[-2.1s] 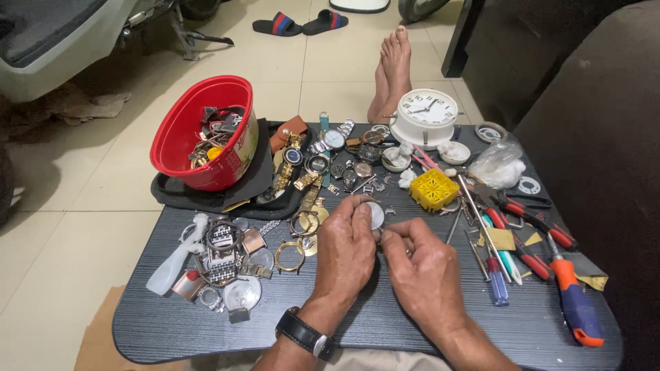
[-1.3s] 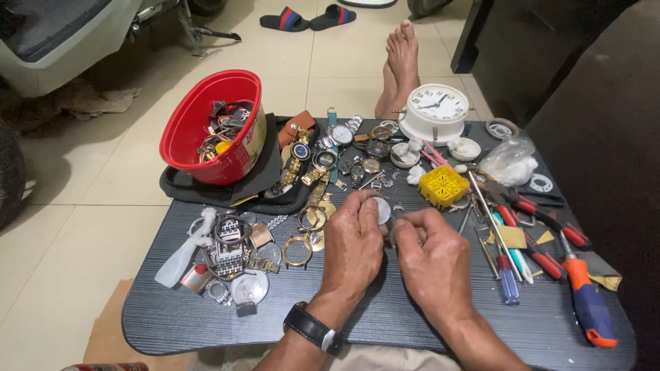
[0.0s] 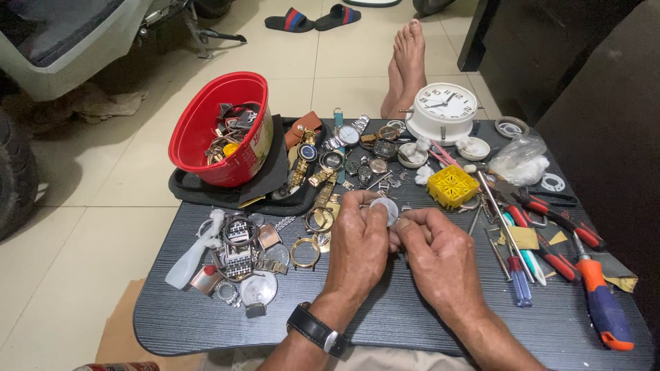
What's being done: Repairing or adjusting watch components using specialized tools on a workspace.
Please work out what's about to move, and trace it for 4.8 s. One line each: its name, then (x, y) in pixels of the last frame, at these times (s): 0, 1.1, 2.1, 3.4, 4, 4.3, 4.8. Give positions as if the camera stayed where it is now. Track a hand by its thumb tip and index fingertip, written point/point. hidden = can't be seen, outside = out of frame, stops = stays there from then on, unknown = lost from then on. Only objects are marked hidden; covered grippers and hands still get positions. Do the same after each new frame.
right hand: (403, 227)/(397, 227) (404, 231)/(400, 235) (403, 239)/(399, 241) (404, 240)/(404, 243) stops

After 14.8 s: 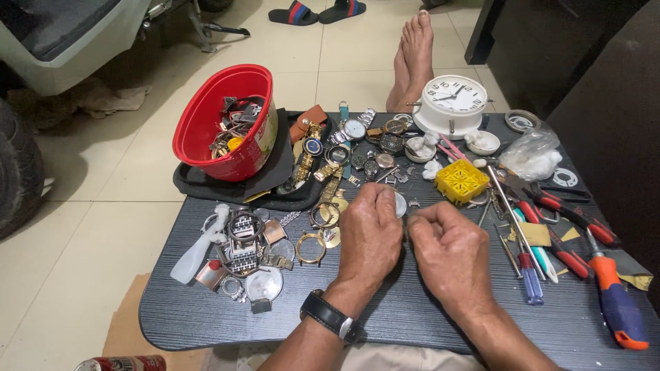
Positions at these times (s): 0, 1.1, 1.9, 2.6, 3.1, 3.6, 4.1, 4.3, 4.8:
right hand: (417, 224)/(414, 230) (414, 219)/(415, 216) (409, 226)/(412, 231) (415, 218)/(415, 225) (415, 219)/(415, 225) (414, 215)/(416, 222) (414, 219)/(415, 225) (412, 223)/(414, 230) (413, 229)/(414, 235)

